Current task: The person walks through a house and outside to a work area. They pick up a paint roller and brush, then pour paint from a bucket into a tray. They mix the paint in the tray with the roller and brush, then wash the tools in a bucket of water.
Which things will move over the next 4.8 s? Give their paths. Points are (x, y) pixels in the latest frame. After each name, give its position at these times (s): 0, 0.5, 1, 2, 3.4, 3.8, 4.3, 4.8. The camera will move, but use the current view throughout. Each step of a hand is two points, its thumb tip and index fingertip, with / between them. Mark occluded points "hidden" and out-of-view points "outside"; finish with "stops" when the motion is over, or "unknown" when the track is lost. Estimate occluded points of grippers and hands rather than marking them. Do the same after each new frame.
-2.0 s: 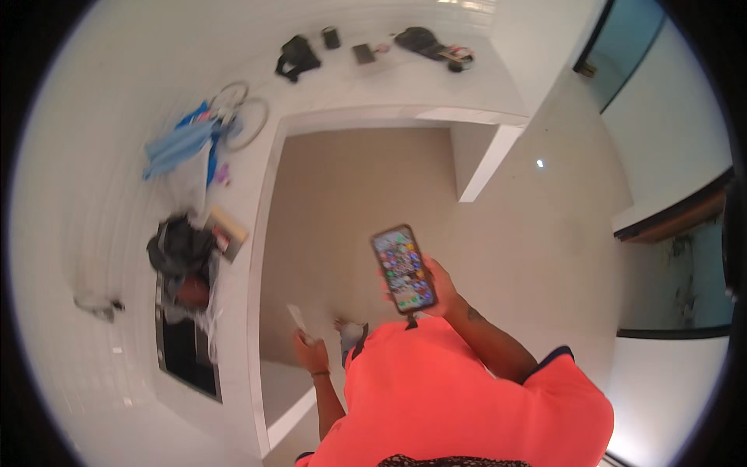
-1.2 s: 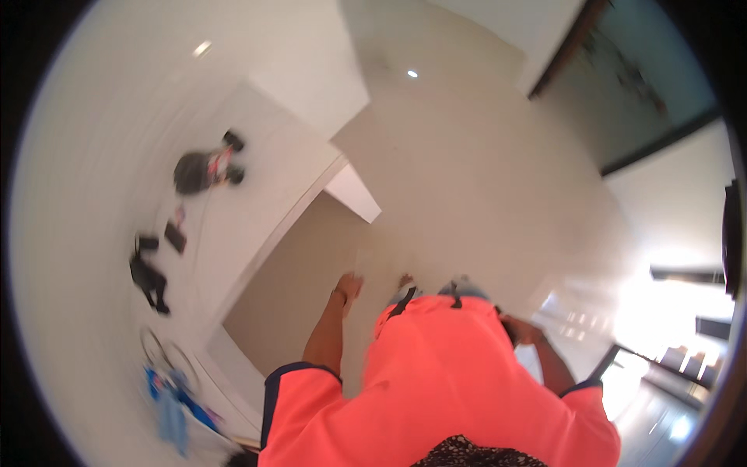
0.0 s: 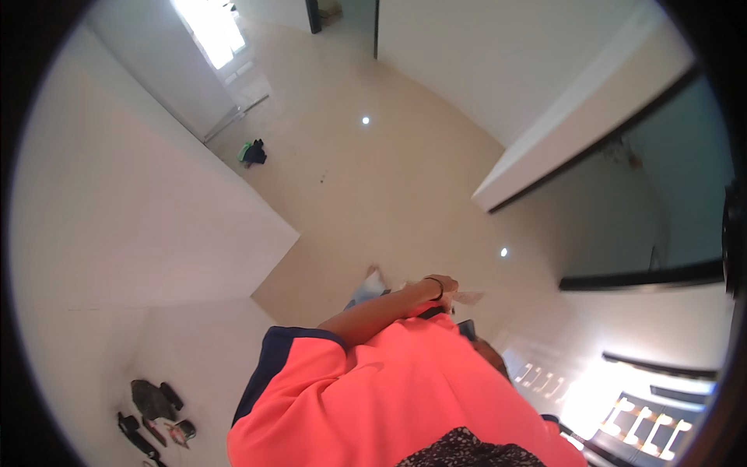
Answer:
black smartphone: (468, 332) (453, 226) (444, 130) (335, 29) outside outside outside hidden
putty knife with pale handle: (460, 298) (434, 199) (424, 91) (307, 11) hidden (222, 46) (198, 19) (200, 37)
left hand: (446, 310)/(446, 301) (420, 203)/(419, 200) (403, 99)/(407, 103) (297, 17)/(301, 19) (221, 44)/(222, 46) (225, 44)/(226, 45) (200, 19)/(200, 20) (202, 35)/(202, 36)
right hand: (465, 346)/(459, 336) (446, 220)/(441, 221) (420, 125)/(418, 135) (317, 32)/(318, 41) outside/(269, 4) outside/(259, 4) outside outside/(239, 0)

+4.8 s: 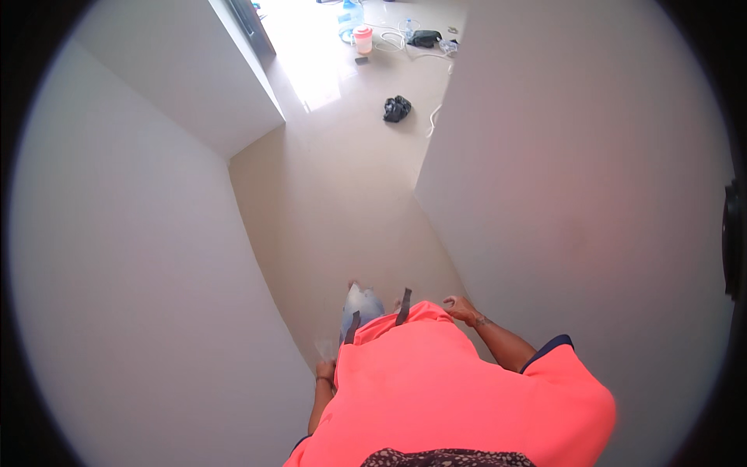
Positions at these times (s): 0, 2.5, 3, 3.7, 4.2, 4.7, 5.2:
putty knife with pale handle: (324, 355) (331, 3) (314, 4) outside outside outside outside
left hand: (331, 358)/(332, 363) outside outside outside outside outside outside
right hand: (438, 308)/(444, 302) (330, 5)/(334, 7) (310, 4)/(316, 6) outside outside outside outside

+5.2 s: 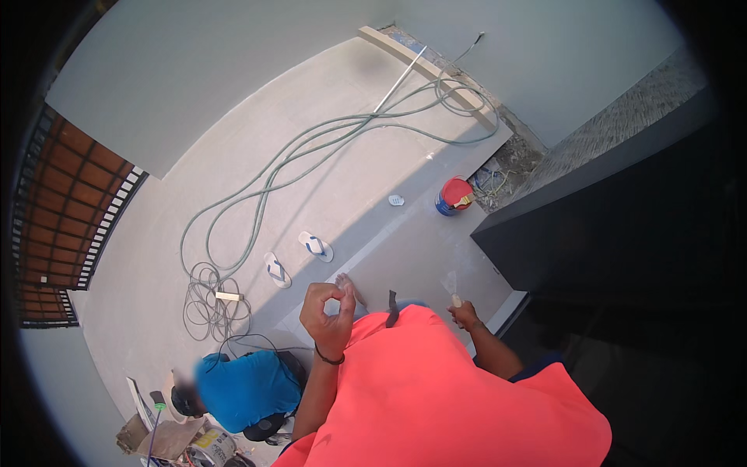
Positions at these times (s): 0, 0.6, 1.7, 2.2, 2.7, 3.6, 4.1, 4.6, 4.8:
putty knife with pale handle: (454, 293) (453, 257) (301, 161) (232, 191) (231, 227) (249, 257) (244, 244) (244, 203) (232, 194)
left hand: (348, 288)/(340, 295) (282, 251)/(282, 251) (289, 298)/(291, 298) (331, 276)/(336, 277) (342, 248)/(349, 242) (377, 282)/(381, 280) (365, 267)/(364, 268) (294, 315)/(295, 315) (237, 310)/(237, 310)
right hand: (447, 309)/(453, 309) (446, 267)/(451, 269) (312, 171)/(316, 165) (244, 191)/(244, 187) (239, 220)/(239, 215) (259, 249)/(252, 245) (251, 236)/(247, 229) (250, 205)/(256, 197) (238, 197)/(243, 191)

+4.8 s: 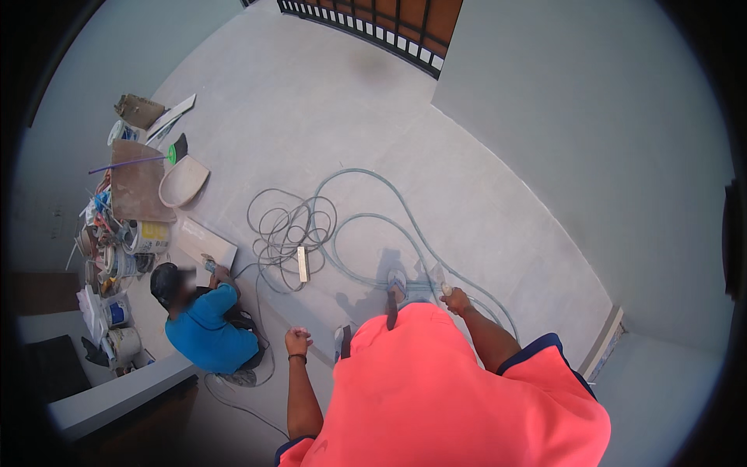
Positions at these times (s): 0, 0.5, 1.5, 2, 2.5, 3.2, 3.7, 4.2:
putty knife with pale handle: (442, 283) (447, 243) (397, 79) (339, 40) (301, 18) (264, 2) outside outside
left hand: (305, 332)/(304, 331) (322, 301)/(317, 300) (303, 176)/(300, 178) (272, 122)/(271, 127) (221, 84)/(220, 87) (219, 71)/(219, 73) (197, 28)/(198, 29) outside
right hand: (439, 299)/(447, 299) (446, 258)/(452, 258) (398, 86)/(403, 87) (342, 44)/(346, 44) (315, 40)/(320, 40) (262, 6)/(266, 5) (249, 10)/(256, 8) outside

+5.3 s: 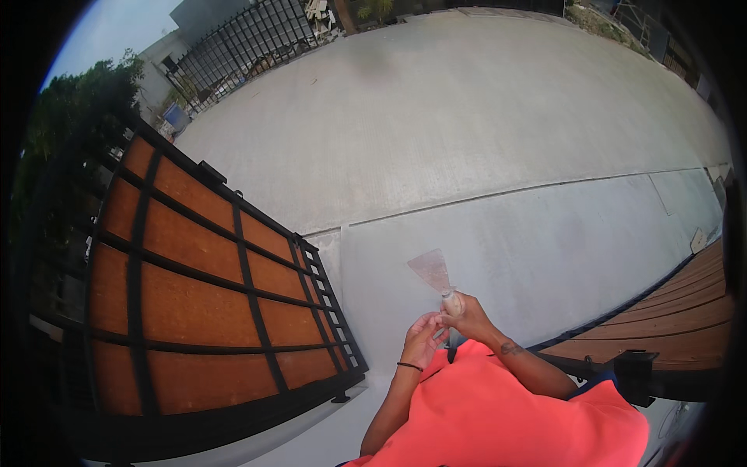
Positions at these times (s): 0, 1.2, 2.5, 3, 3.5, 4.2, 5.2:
putty knife with pale handle: (444, 288) (440, 201) (299, 131) (225, 127) (228, 135) (191, 136) (184, 144)
left hand: (431, 317)/(435, 317) (292, 138)/(292, 137) (205, 137)/(206, 136) (216, 186)/(218, 187) (195, 181)/(196, 181) (186, 179)/(188, 179) (164, 174)/(165, 174)
right hand: (438, 317)/(445, 309) (434, 212)/(442, 210) (295, 138)/(301, 134) (227, 130)/(228, 128) (227, 138)/(230, 136) (191, 138)/(193, 137) (182, 146)/(184, 145)

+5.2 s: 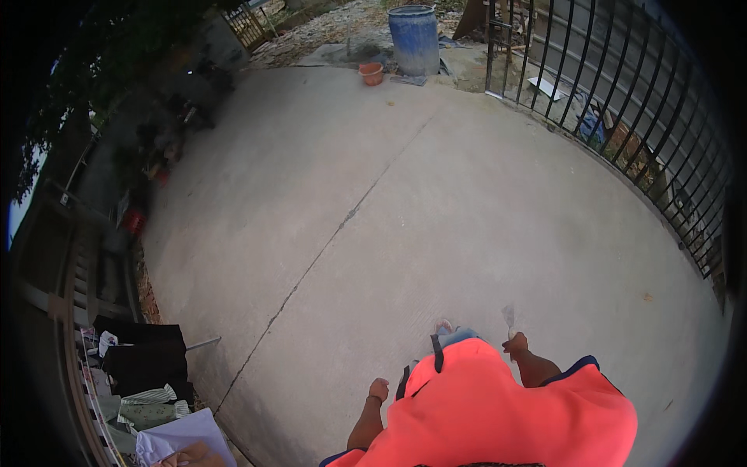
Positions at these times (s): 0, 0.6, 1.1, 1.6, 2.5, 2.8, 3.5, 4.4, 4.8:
putty knife with pale handle: (510, 328) (394, 200) (397, 186) (347, 87) (344, 57) (354, 44) (360, 51) (348, 52) (360, 55)
left hand: (383, 381)/(386, 382) (330, 303)/(332, 300) (289, 182)/(289, 184) (288, 182)/(288, 185) (293, 98)/(294, 99) (303, 83)/(304, 85) (335, 52)/(336, 53) (368, 71)/(367, 71) (365, 66)/(363, 67)
right hand: (503, 346)/(511, 340) (396, 214)/(404, 209) (391, 192)/(395, 193) (344, 95)/(351, 94) (338, 60)/(343, 61) (347, 49)/(351, 49) (351, 50)/(354, 52) (345, 48)/(349, 52) (355, 52)/(357, 56)

